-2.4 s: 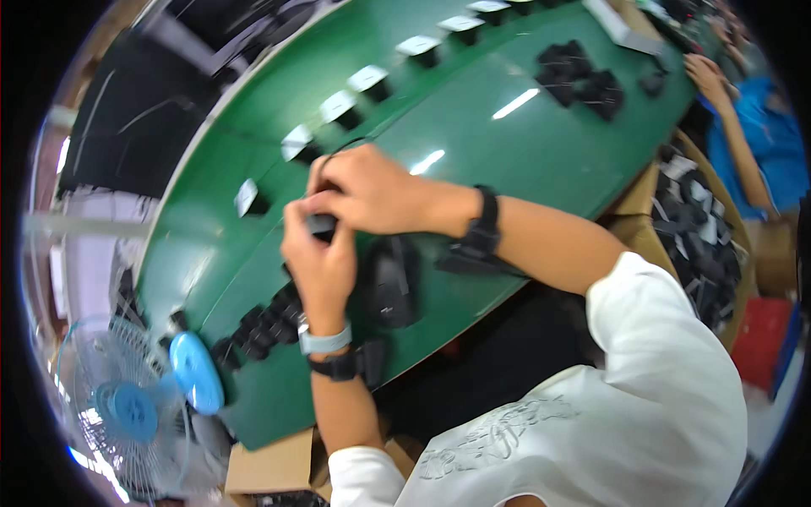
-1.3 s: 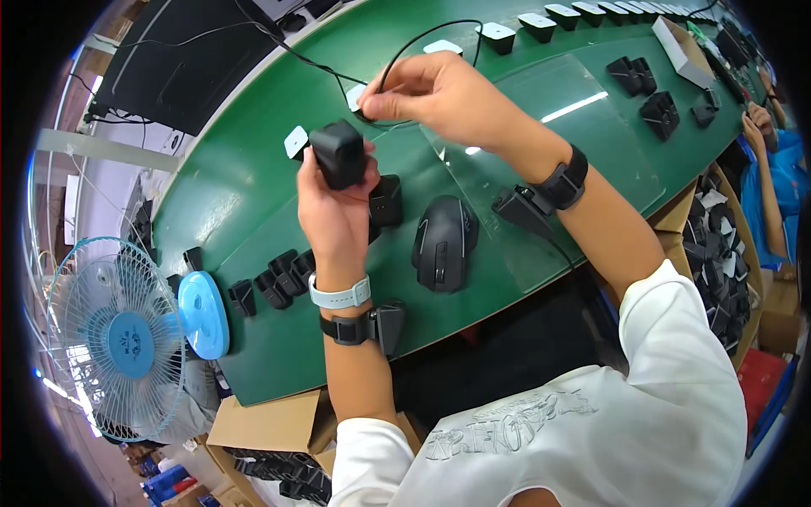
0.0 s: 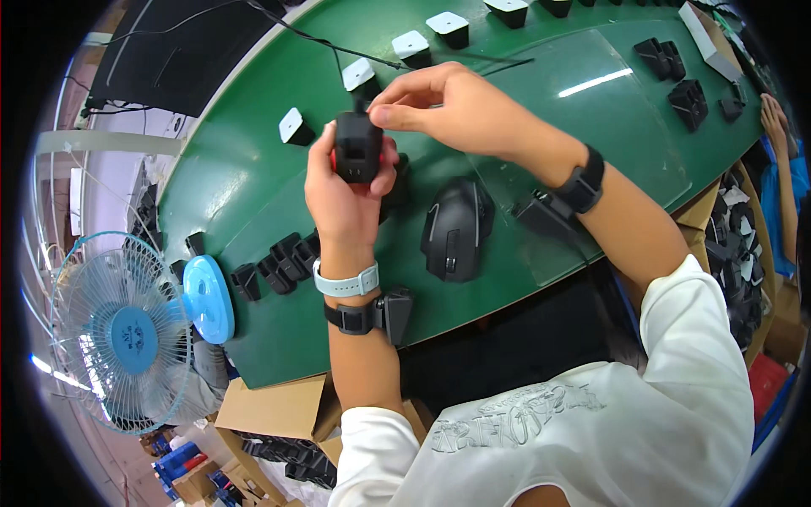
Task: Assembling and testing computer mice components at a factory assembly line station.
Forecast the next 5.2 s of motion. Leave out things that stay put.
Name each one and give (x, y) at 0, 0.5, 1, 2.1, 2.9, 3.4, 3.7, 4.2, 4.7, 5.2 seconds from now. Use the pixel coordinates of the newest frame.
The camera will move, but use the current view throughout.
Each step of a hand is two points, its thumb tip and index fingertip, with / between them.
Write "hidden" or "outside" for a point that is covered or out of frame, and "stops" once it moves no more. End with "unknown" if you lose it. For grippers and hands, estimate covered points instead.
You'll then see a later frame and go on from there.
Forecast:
black wireless mouse: (457, 229) (404, 168) (366, 99) (461, 242) (461, 242) (461, 242) (461, 242) (461, 242) (423, 215) (376, 116)
black charging cable: (463, 68) (288, 62) (288, 62) (471, 58) (478, 41) (440, 57) (443, 62) (441, 73) (289, 76) (289, 76)
black charging dock: (357, 147) (326, 122) (347, 145) (398, 135) (426, 163) stops
black charging dock: (295, 127) (295, 127) (295, 127) (295, 127) (276, 126) (369, 159) (375, 169) (346, 162) (314, 141) (351, 152)
left hand: (328, 126)/(370, 124) (305, 132)/(318, 102) (365, 156)/(327, 106) (423, 139)/(383, 121) (296, 130)/(275, 125) (387, 176)/(369, 144) (385, 186)/(380, 148) (355, 181)/(354, 137) (298, 152)/(310, 111) (369, 173)/(330, 123)
right hand: (393, 135)/(385, 124) (446, 183)/(385, 137) (381, 162)/(371, 61) (397, 99)/(402, 108) (404, 75)/(404, 75) (386, 128)/(381, 115) (386, 139)/(383, 128) (405, 172)/(398, 149) (464, 221)/(393, 191) (392, 152)/(376, 62)

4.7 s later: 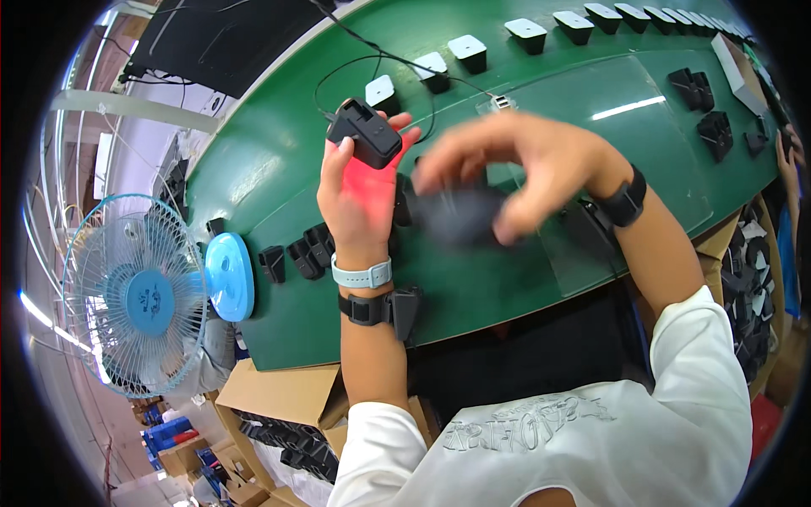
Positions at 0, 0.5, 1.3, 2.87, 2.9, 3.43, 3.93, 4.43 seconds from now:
black wireless mouse: (463, 215) (428, 117) (489, 261) (489, 261) (489, 261) (489, 261) (489, 261) (439, 90)
black charging cable: (336, 71) (336, 71) (466, 106) (472, 65) (473, 67) (477, 90) (336, 59) (336, 59)
black charging dock: (365, 133) (398, 150) (424, 161) (294, 313) stops
black charging dock: (381, 94) (381, 94) (381, 94) (411, 142) (406, 143) (424, 170) (352, 151) (398, 130)
left hand: (346, 143)/(359, 106) (414, 170)/(378, 119) (451, 161)/(426, 142) (392, 117)/(392, 120) (407, 126)/(399, 124) (468, 171)/(434, 151) (333, 141)/(364, 109) (399, 139)/(371, 99)
right hand: (500, 224)/(437, 190) (441, 152)/(432, 67) (434, 146)/(436, 127) (443, 101)/(432, 96) (443, 104)/(432, 97) (434, 145)/(432, 138) (509, 240)/(451, 211) (445, 142)/(434, 64)

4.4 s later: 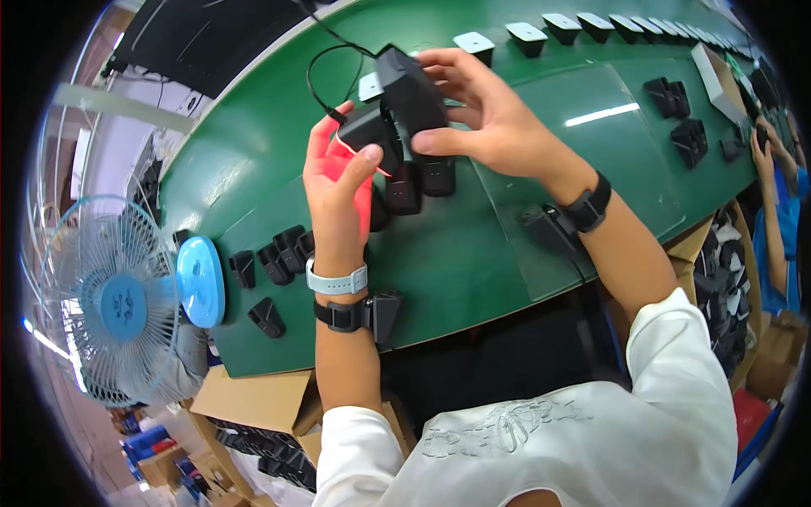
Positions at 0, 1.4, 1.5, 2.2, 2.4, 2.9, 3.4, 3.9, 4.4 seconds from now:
black wireless mouse: (412, 95) (456, 270) stops
black charging cable: (317, 58) (342, 148) (345, 145) (447, 67) (467, 68) (471, 63) (476, 64) (464, 90) (330, 75)
black charging dock: (369, 136) (330, 174) (336, 175) (308, 309) hidden hidden hidden (300, 314) (300, 314)
black charging dock: (371, 87) (371, 87) (371, 87) (371, 87) (371, 87) (379, 107) (384, 92) (430, 137) (310, 165)
left hand: (370, 144)/(344, 103) (364, 169)/(341, 151) (371, 168)/(349, 150) (327, 288)/(289, 296) (303, 228)/(260, 233) (340, 98)/(341, 89) (369, 94)/(367, 101) (362, 120)/(376, 153) (256, 146)/(324, 152)
right hand: (416, 148)/(408, 69) (458, 265)/(422, 254) (443, 245)/(419, 226) (409, 90)/(407, 102) (409, 95)/(414, 101) (413, 92)/(413, 91) (409, 102)/(409, 99) (398, 134)/(407, 133) (467, 256)/(417, 233)

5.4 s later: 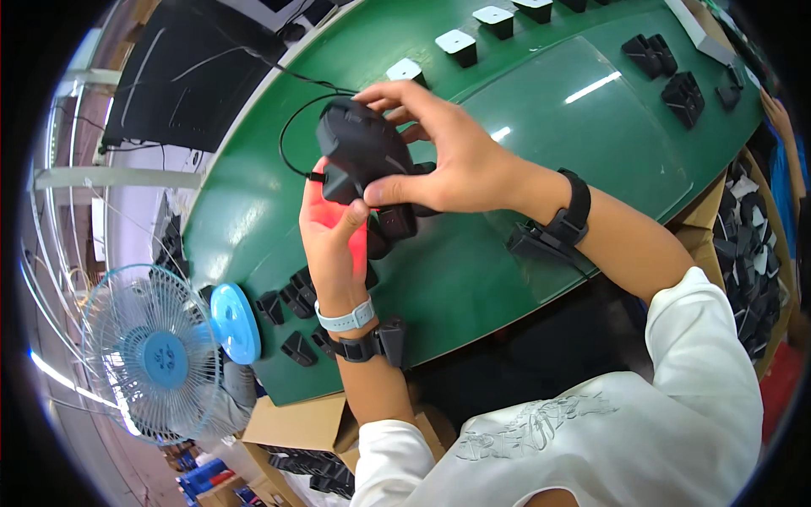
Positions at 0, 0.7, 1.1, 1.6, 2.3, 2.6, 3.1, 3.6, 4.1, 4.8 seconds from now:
black wireless mouse: (365, 146) (359, 154) (436, 289) (458, 267) stops
black charging cable: (286, 127) (286, 127) (298, 113) (290, 150) (239, 133) (303, 178) (384, 234) (438, 271) (417, 324) (424, 300)
black charging dock: (299, 349) (299, 349) (299, 349) (299, 349) (299, 349) (299, 349) (299, 349) (299, 349) (289, 352) (266, 493)
black charging dock: (324, 340) (324, 340) (324, 340) (324, 340) (324, 340) (324, 340) (324, 340) (324, 340) (304, 337) (268, 487)
black charging dock: (340, 185) (331, 195) (316, 203) (324, 210) (302, 200) (355, 329) (418, 353) (402, 325) (328, 309) (273, 484)
left hand: (367, 196)/(333, 151) (362, 209)/(328, 160) (322, 220)/(309, 177) (279, 207)/(327, 183) (277, 187)/(309, 169) (359, 336)/(358, 315) (437, 365)/(410, 351) (417, 338)/(389, 330) (341, 310)/(319, 311) (274, 482)/(265, 484)
right hand: (374, 197)/(359, 101) (368, 215)/(354, 111) (466, 281)/(411, 281) outside unknown

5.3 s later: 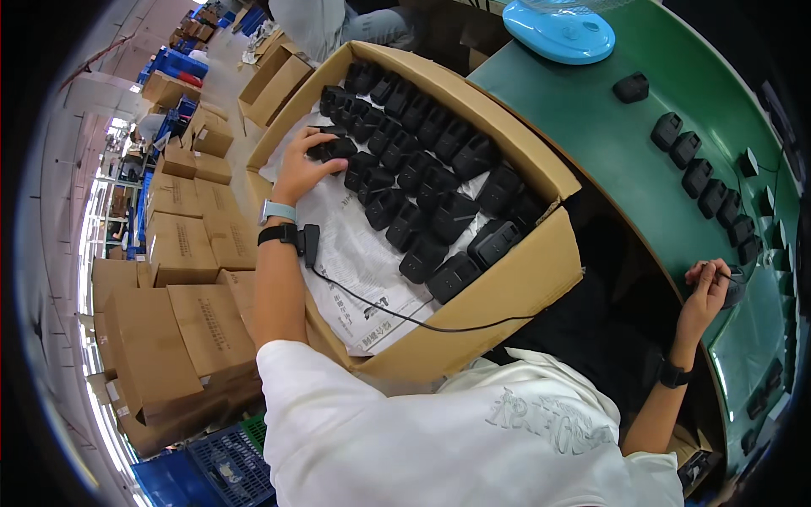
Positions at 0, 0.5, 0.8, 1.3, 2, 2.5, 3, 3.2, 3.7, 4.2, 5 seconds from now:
black charging cable: (725, 275) (727, 278) (714, 266) (714, 274) (717, 272) (734, 296) (777, 294) (776, 287) (766, 272) (763, 260) (764, 278)
black charging dock: (741, 231) (741, 231) (741, 231) (741, 231) (741, 231) (741, 231) (735, 218) (732, 213) (750, 256) (381, 275) hidden
black charging dock: (750, 250) (750, 250) (750, 250) (750, 250) (750, 250) (750, 250) (746, 245) (742, 243) (766, 281) (401, 294) hidden
black charging dock: (729, 208) (729, 208) (729, 208) (729, 208) (729, 208) (729, 208) (717, 188) (713, 188) (584, 210) (360, 255) hidden
left hand: (343, 163)/(334, 141) (319, 146)/(308, 120) (503, 74)/(497, 60) (612, 97)/(613, 66) (299, 119)/(296, 107) (703, 201)/(703, 177) (742, 250)/(737, 218) (738, 247)/(731, 216) (747, 284)/(751, 238) (382, 309)/(373, 279) (702, 203)/(695, 168)
right hand: (709, 264)/(707, 260) (711, 268)/(709, 261) (698, 254)/(696, 253) (694, 256)/(692, 256) (696, 261)/(693, 257) (724, 285)/(722, 282) (772, 283)/(766, 280) (773, 274)/(766, 272) (771, 282)/(766, 275) (769, 279)/(764, 271) (752, 271)/(748, 269)

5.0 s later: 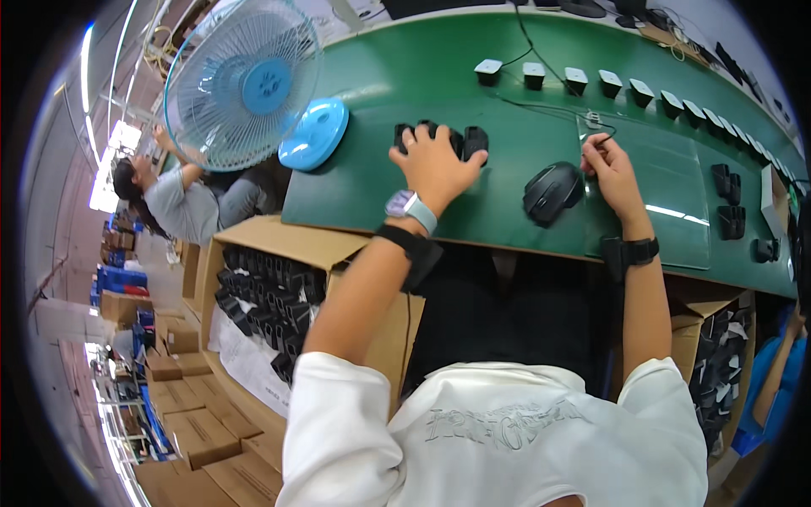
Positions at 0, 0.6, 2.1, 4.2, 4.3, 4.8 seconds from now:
black charging cable: (606, 134) (599, 138) (595, 135) (531, 95) (543, 106) (567, 97)
left hand: (476, 157)/(447, 140) (478, 141)/(453, 134) (253, 303)/(247, 285) (241, 216)/(240, 205) (390, 121)/(386, 104) (491, 70)/(480, 46)
right hand: (585, 145)/(583, 148) (578, 150)/(577, 154) (600, 145)/(595, 146) (544, 111)/(544, 114) (528, 138)/(531, 137) (539, 109)/(539, 110)

